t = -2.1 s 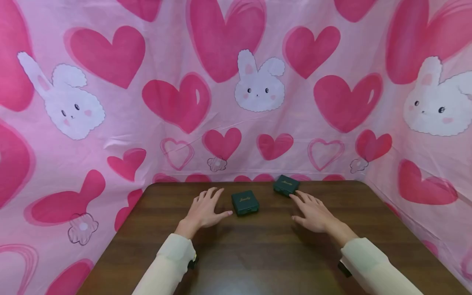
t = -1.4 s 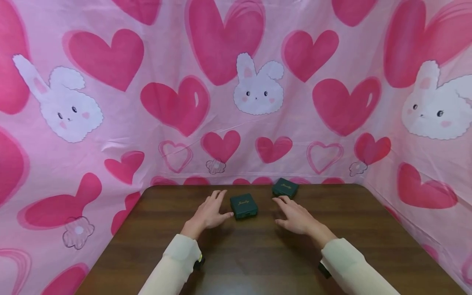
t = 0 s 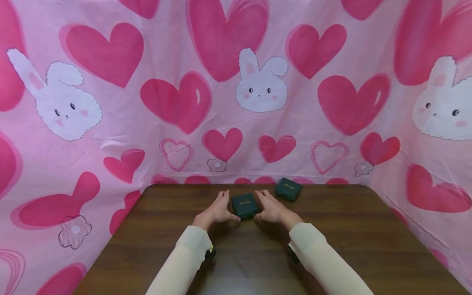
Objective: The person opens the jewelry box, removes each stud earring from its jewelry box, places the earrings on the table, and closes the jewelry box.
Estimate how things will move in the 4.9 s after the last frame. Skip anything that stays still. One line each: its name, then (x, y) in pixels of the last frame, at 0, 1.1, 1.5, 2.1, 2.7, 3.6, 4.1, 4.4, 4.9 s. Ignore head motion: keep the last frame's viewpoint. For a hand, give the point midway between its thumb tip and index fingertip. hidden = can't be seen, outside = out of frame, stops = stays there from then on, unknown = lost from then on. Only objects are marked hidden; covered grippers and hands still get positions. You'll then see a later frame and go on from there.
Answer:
dark green jewelry box lid with gold lettering: (245, 203) (245, 203) (247, 204) (253, 207) (260, 208) (264, 213) (264, 217) (264, 221) (265, 225)
dark green jewelry box base with black insert: (246, 211) (246, 212) (247, 213) (253, 216) (260, 218) (264, 222) (264, 227) (264, 231) (265, 235)
left hand: (234, 205) (239, 209) (240, 208) (246, 211) (252, 213) (255, 217) (256, 221) (257, 225) (257, 230)
right hand: (254, 205) (252, 207) (253, 207) (258, 211) (265, 214) (268, 217) (269, 221) (270, 225) (269, 230)

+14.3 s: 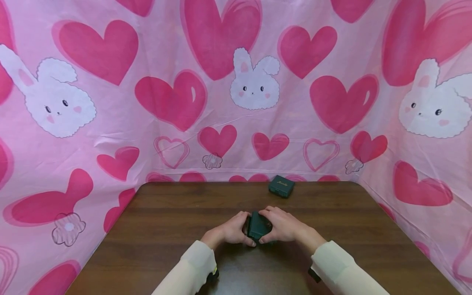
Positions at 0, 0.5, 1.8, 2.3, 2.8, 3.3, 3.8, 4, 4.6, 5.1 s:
dark green jewelry box lid with gold lettering: (260, 224) (261, 224) (265, 225) (266, 224) (267, 224) (271, 225) (274, 224) (275, 224) (277, 222) (278, 221)
right hand: (259, 230) (258, 230) (264, 230) (265, 230) (267, 229) (270, 230) (274, 229) (274, 229) (277, 227) (279, 227)

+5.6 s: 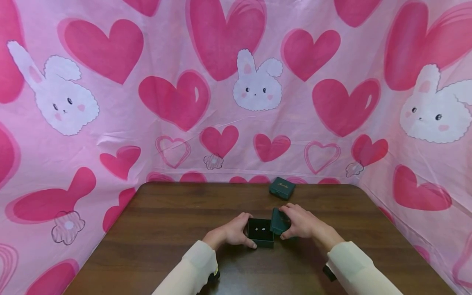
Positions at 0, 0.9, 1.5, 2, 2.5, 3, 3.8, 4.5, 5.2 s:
dark green jewelry box lid with gold lettering: (280, 221) (289, 222) (293, 221) (296, 223) (298, 222) (297, 223) (296, 223) (300, 223) (300, 223)
right hand: (280, 226) (287, 227) (291, 227) (293, 227) (294, 227) (294, 227) (293, 226) (294, 223) (291, 227)

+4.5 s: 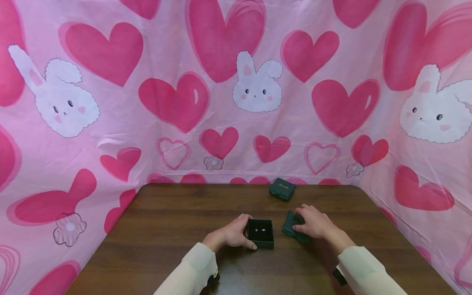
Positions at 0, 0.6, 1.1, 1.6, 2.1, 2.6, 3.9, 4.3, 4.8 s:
right hand: (294, 225) (291, 228) (288, 228) (282, 227) (276, 228) (269, 230) (263, 235) stops

